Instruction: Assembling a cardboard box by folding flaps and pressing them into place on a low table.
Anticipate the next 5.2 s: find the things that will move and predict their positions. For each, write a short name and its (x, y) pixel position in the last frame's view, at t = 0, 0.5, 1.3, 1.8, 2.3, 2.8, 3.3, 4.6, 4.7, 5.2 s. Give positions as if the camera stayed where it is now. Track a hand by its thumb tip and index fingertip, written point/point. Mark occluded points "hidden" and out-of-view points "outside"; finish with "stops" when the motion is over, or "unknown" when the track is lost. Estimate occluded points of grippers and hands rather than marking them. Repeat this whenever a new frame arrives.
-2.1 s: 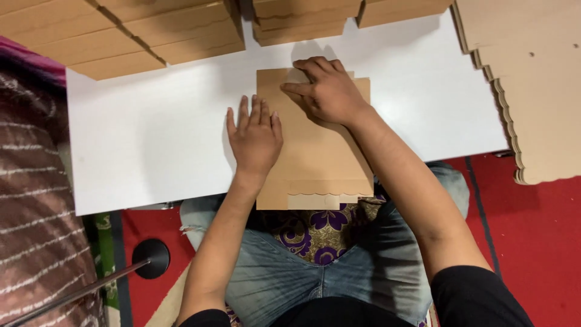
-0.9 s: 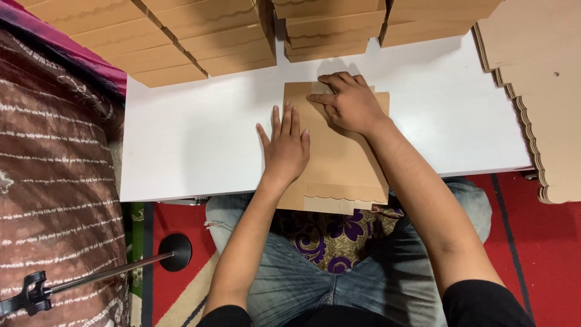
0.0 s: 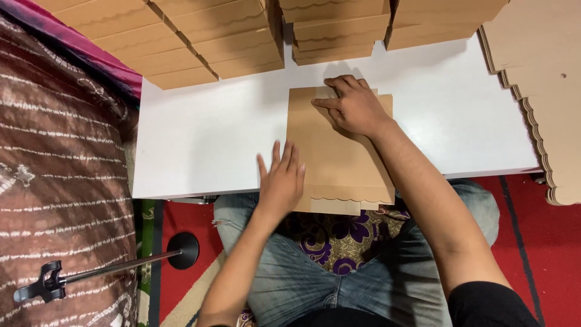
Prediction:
left hand: (303, 166)/(297, 147) (310, 134)/(300, 112) (309, 170)/(297, 151) (318, 124)/(307, 102) (325, 199)/(297, 164) (309, 157)/(295, 163) (321, 136)/(307, 111) (328, 122)/(311, 97) (329, 125)/(314, 98) (324, 136)/(316, 111)
right hand: (332, 107)/(317, 104) (333, 107)/(320, 102) (331, 107)/(318, 100) (329, 106)/(319, 100) (329, 107)/(320, 102) (330, 108)/(318, 103) (329, 109)/(320, 104) (329, 107)/(323, 103) (329, 105)/(324, 101) (336, 102)/(335, 89)

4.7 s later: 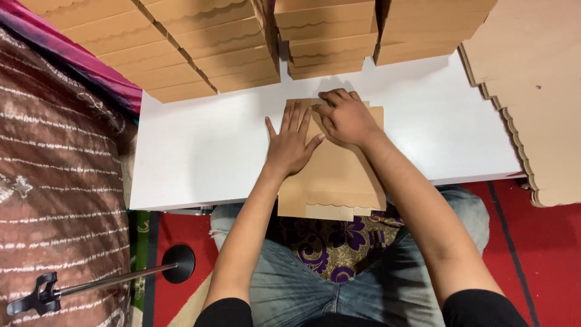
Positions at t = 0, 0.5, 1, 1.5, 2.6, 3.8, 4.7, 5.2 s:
folded flat cardboard box blank: (331, 159) (332, 162) (309, 178) (315, 164) stops
left hand: (325, 134)/(310, 109) (320, 145)/(311, 121) (299, 149)/(289, 139) (336, 108)/(332, 102) (334, 111)/(336, 99) (336, 106)/(339, 97) stops
right hand: (324, 116)/(318, 112) (330, 112)/(329, 101) (322, 139)/(329, 117) (331, 123)/(341, 103) (322, 128)/(334, 96) (342, 199)/(356, 167) (331, 151)/(346, 125) (348, 210)/(359, 173)

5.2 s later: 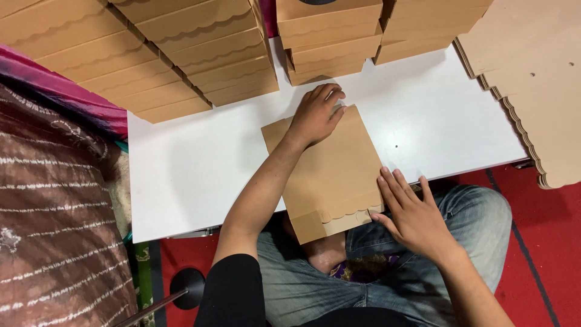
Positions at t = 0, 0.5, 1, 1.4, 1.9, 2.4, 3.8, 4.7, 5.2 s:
right hand: (372, 216)/(378, 178) (355, 165)/(358, 136) (342, 139)/(349, 112) (368, 187)/(369, 155) (382, 212)/(380, 184) (351, 135)/(349, 114) (361, 169)/(360, 145) (375, 194)/(373, 164) (374, 198)/(375, 170)

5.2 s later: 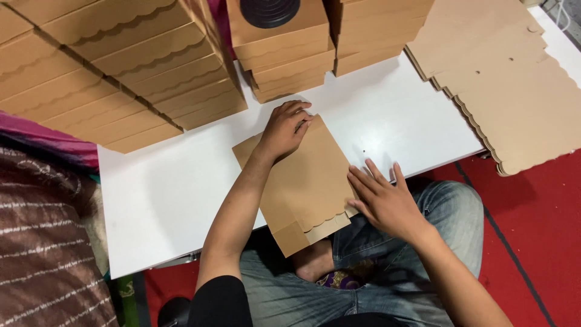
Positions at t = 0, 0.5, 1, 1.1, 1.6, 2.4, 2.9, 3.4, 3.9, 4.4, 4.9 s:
left hand: (308, 124)/(310, 121) (308, 124)/(309, 123) (310, 123)/(308, 122) (309, 125)/(308, 122) (309, 126)/(309, 123) (314, 129)/(308, 122) (312, 132)/(310, 121) (313, 137)/(311, 122) (313, 133)/(310, 121) stops
right hand: (349, 203)/(347, 176) (316, 138)/(314, 118) (353, 203)/(345, 177) (357, 213)/(350, 187) (324, 166)/(320, 141) (323, 127)/(321, 116) (324, 123)/(323, 109) stops

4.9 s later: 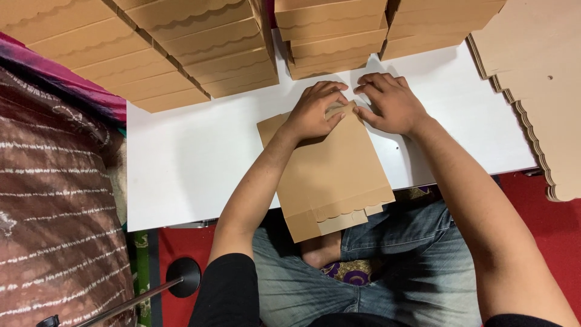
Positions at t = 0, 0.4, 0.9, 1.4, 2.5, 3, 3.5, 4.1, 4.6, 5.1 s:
right hand: (356, 109)/(359, 94) (354, 112)/(358, 94) (355, 111)/(358, 93) (356, 110)/(358, 93) (355, 112)/(357, 94) (354, 114)/(357, 94) (356, 112)/(356, 94) (353, 119)/(356, 94) (354, 129)/(355, 95) (353, 119)/(356, 94)

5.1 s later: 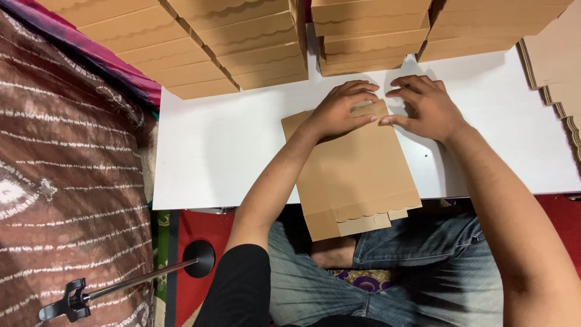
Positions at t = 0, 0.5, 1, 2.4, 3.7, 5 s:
left hand: (374, 120)/(376, 103) (362, 121)/(374, 108) (369, 117)/(376, 102) (377, 113)/(380, 99) (374, 115)/(382, 92) (373, 114)/(378, 99)
right hand: (381, 122)/(387, 97) (385, 114)/(384, 99) (387, 120)/(384, 114) (386, 111)/(395, 97) (386, 109)/(393, 97) (380, 122)/(391, 100)

